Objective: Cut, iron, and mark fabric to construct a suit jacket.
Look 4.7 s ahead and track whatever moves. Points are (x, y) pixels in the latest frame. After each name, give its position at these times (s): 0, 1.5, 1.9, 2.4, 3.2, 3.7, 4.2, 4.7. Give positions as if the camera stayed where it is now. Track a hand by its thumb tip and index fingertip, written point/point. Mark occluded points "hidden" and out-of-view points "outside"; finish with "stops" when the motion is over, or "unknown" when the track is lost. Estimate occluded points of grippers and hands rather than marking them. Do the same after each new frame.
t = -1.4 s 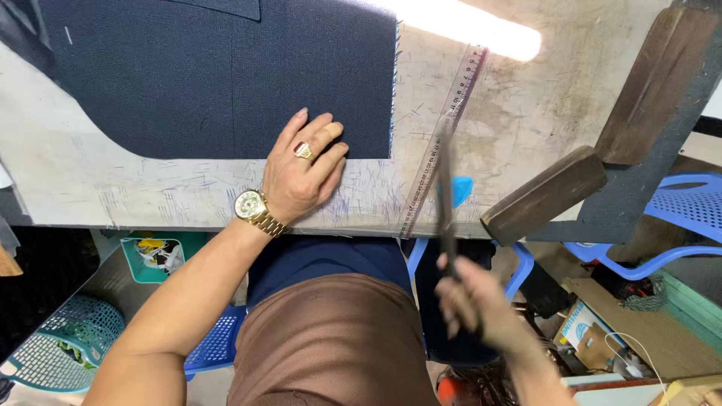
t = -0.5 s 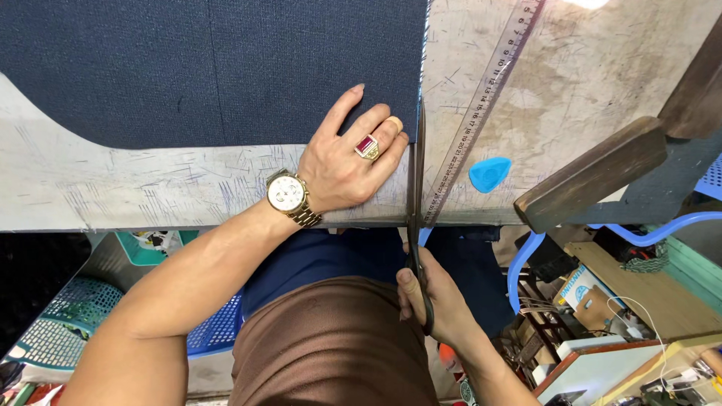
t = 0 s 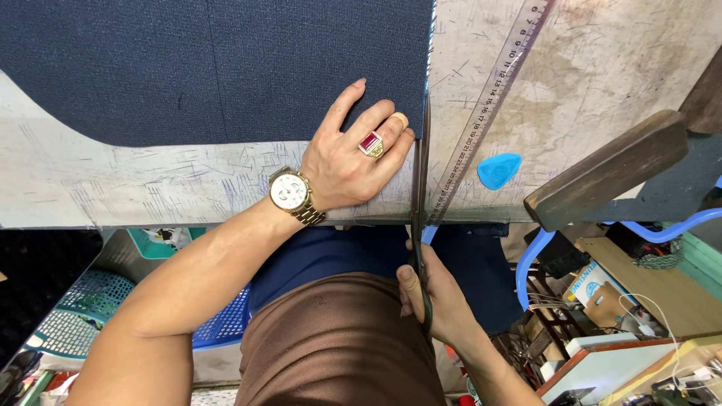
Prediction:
large tailor's shears: (419, 220) (418, 216) (419, 213) (419, 208) (419, 209) (419, 200) stops
right hand: (399, 268)/(397, 239) (395, 265)/(395, 256) (400, 260)/(397, 240) (396, 252)/(395, 245) (398, 254)/(397, 243) (398, 251)/(399, 233) (396, 249)/(398, 237) (403, 259)/(400, 232)

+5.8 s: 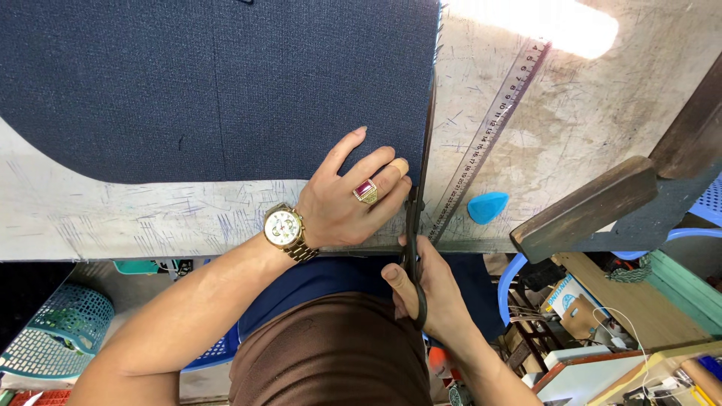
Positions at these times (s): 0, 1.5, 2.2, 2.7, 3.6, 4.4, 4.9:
large tailor's shears: (415, 203) (424, 171) (428, 140) (428, 138) (429, 137) (431, 126) (436, 133)
right hand: (384, 266)/(393, 249) (388, 234)/(393, 223) (393, 215)/(394, 205) (395, 215)/(393, 208) (395, 213)/(393, 207) (398, 204)/(394, 202) (429, 208)/(396, 213)

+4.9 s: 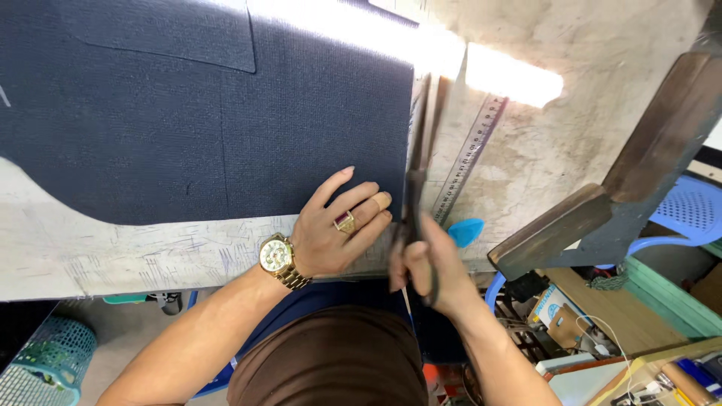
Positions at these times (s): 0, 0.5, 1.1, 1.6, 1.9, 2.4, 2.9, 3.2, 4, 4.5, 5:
large tailor's shears: (415, 180) (604, 79) (605, 86) stops
navy jacket front panel: (209, 111) (139, 69) (129, 4) (138, 13) (142, 14) (149, 10) (172, 67) (194, 77) (194, 77) (194, 77) (174, 10)
thin strip of trimmed fabric: hidden (414, 148) (337, 339) (348, 274) (348, 274) (348, 274) hidden hidden hidden hidden hidden
left hand: (380, 215)/(394, 213) (264, 186)/(242, 177) (218, 171)/(177, 153) (215, 170)/(184, 155) (205, 168)/(174, 152) (200, 164)/(165, 147) (330, 227)/(333, 216) (338, 177)/(347, 160) (320, 265)/(326, 253) (31, 212)/(3, 191) (53, 189)/(58, 179)
right hand: (412, 244)/(384, 245) (581, 160)/(600, 134) (344, 318)/(335, 301) (455, 165)/(466, 136) (371, 128)/(384, 87) (403, 106)/(424, 115) (351, 288)/(348, 291) (334, 267)/(337, 247) (381, 266)/(386, 257) (212, 244)/(212, 226) (155, 270)/(152, 264)

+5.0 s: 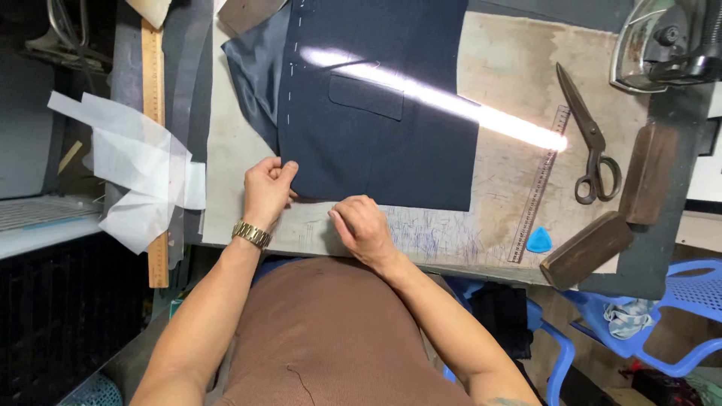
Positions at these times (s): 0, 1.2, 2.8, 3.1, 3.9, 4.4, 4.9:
navy jacket front panel: (372, 96) (365, 87) (426, 184) (351, 171) (351, 146) (346, 141) (357, 136)
left hand: (294, 166)/(292, 165) (288, 163)/(290, 169) (269, 47)/(267, 52) (300, 73)/(288, 64) (283, 67)/(272, 59) (399, 238)/(396, 190) (339, 53)/(321, 29)
right hand: (331, 215)/(331, 210) (441, 131)/(450, 122) (700, 179)/(694, 186) (507, 113)/(505, 117) (496, 123)/(506, 134) (455, 193)/(478, 177) (496, 96)/(526, 73)

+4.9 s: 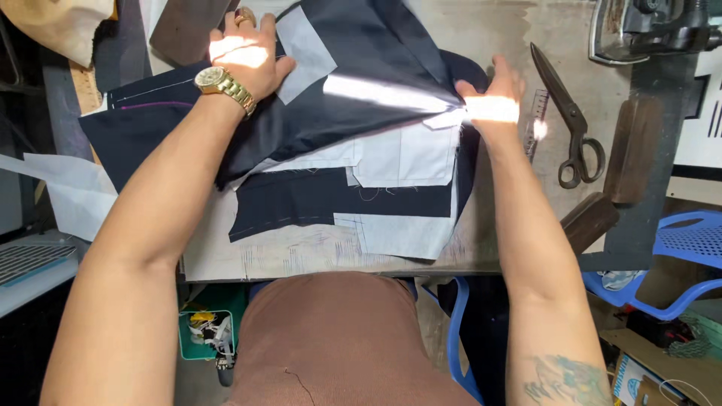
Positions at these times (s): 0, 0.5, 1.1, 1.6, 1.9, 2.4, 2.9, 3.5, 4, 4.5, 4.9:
navy jacket front panel: (327, 135) (318, 123) (314, 118) (318, 118) (309, 127) stops
steam iron: (645, 27) (645, 27) (645, 27) (645, 27) (645, 27) (644, 12) (461, 195) (382, 191) (366, 190) (369, 195) (382, 232)
left hand: (288, 57)/(263, 32) (326, 141)/(331, 132) (378, 134)/(369, 135) (370, 140)/(377, 136) (371, 140)/(375, 139) (384, 135)/(376, 140) (371, 161)/(367, 163) (382, 234)/(383, 229) (379, 242)/(379, 236) (324, 239)/(327, 232) (300, 225)/(304, 218)
right hand: (466, 83)/(496, 53) (459, 172)/(495, 150) (420, 165)/(408, 155) (495, 107)/(495, 116) (627, 22)/outside outside (464, 183)/(472, 166) (394, 203)/(404, 177) (381, 208)/(396, 184) (374, 209)/(389, 185) (372, 262)/(384, 234)

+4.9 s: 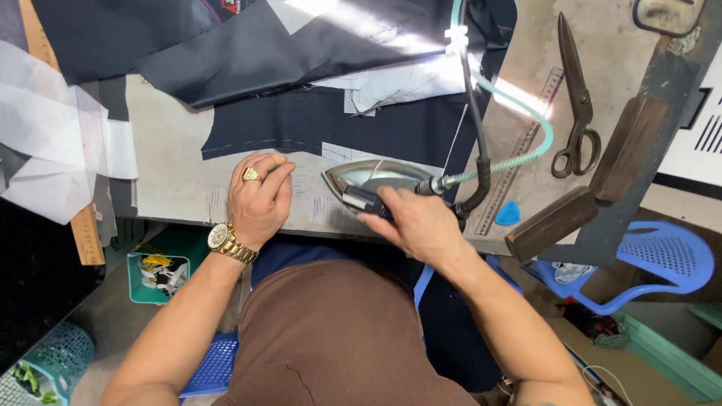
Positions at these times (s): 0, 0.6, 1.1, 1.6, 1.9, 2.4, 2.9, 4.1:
steam iron: (384, 192) (389, 200) (377, 187) (564, 216) outside outside outside outside
clear plastic ruler: (520, 152) (520, 152) (520, 152) (520, 152) (520, 152) (520, 152) (520, 152) (489, 168)
left hand: (288, 172)/(293, 165) (274, 159)/(281, 153) (265, 165)/(272, 159) (301, 164)/(308, 158) (326, 192)/(331, 182) (338, 221)/(342, 208) (335, 214)/(342, 201) outside
right hand: (364, 223)/(379, 196) (381, 218)/(400, 200) (347, 220)/(374, 204) (548, 201)/(558, 203) outside outside outside/(706, 24) (449, 218)/(460, 212)

